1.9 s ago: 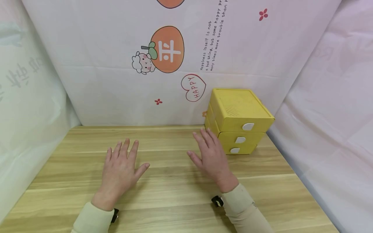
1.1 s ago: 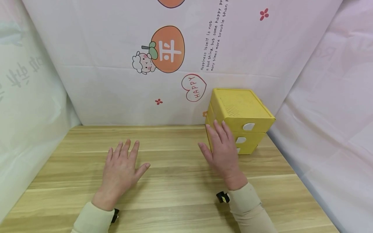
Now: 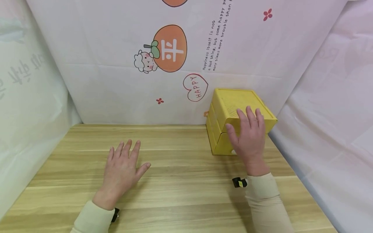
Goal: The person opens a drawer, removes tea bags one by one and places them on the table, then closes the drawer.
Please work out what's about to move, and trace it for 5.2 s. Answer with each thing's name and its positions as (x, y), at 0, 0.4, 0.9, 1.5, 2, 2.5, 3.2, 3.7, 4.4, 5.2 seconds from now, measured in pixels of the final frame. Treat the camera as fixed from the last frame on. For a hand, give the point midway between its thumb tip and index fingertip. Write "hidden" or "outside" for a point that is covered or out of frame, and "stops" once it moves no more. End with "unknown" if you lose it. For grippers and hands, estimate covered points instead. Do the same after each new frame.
right hand: (237, 117) (250, 111) (265, 106) (275, 103) (277, 103) (275, 103) (276, 108) (276, 114) (271, 113) (267, 114)

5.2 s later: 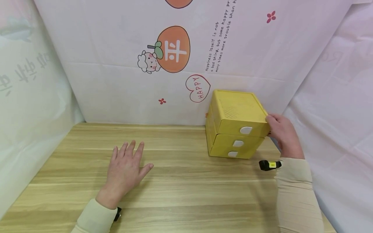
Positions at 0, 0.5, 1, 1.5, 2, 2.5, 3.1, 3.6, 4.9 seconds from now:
yellow three-drawer cabinet: (237, 124) (234, 124) (230, 124) (226, 124) (222, 124) (218, 124) (213, 124) (209, 124) (201, 124)
yellow drawer with white handle: (245, 129) (241, 130) (237, 130) (233, 130) (229, 130) (224, 130) (219, 130) (214, 130) (204, 130)
right hand: (269, 116) (265, 115) (261, 115) (257, 115) (253, 115) (249, 113) (244, 113) (239, 113) (229, 112)

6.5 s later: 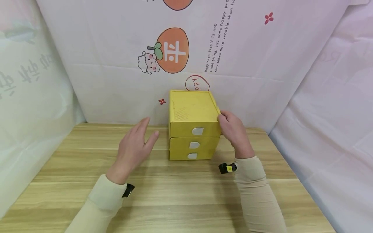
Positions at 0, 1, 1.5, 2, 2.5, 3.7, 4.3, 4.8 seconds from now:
yellow three-drawer cabinet: (195, 124) (191, 125) (188, 125) (186, 125) (183, 125) (178, 124) (176, 124) (173, 124)
yellow drawer with white handle: (196, 129) (193, 130) (190, 130) (187, 130) (184, 130) (178, 130) (176, 130) (174, 129)
left hand: (157, 124) (169, 105) (170, 108) (168, 107) (164, 107) (158, 107) (156, 107) (153, 106)
right hand: (223, 112) (220, 112) (218, 112) (215, 112) (212, 112) (207, 112) (205, 112) (203, 111)

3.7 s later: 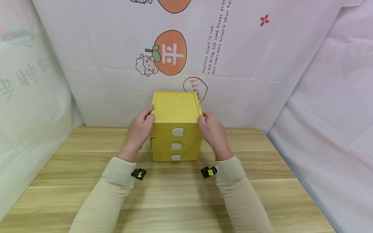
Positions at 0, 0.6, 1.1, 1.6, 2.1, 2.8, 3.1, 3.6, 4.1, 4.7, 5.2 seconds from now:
right hand: (205, 113) (203, 113) (200, 112) (200, 112) (200, 112) (198, 108) (189, 111) (171, 129) (169, 134) (170, 134) (173, 129)

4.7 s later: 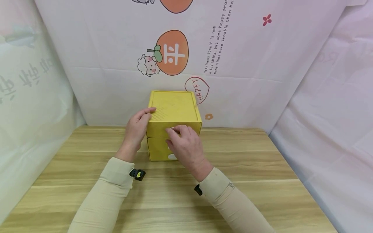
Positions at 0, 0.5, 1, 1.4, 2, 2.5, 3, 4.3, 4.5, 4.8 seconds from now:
yellow drawer with white handle: (174, 130) (174, 130) (174, 130) (174, 130) (174, 133) (174, 134) (174, 135) (174, 141) stops
right hand: (171, 134) (175, 130) (175, 130) (174, 130) (174, 132) (175, 133) (175, 134) (175, 141) stops

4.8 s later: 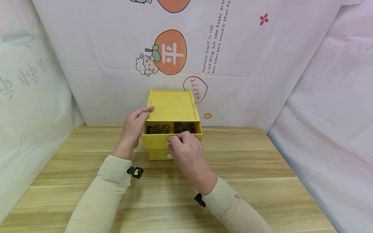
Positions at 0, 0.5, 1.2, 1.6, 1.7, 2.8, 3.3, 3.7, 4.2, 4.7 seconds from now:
yellow drawer with white handle: (173, 142) (172, 144) (173, 147) (172, 149) (172, 150) (172, 155) (172, 156) (172, 159) stops
right hand: (174, 142) (174, 144) (175, 148) (175, 150) (175, 151) (174, 156) (175, 159) (175, 161) stops

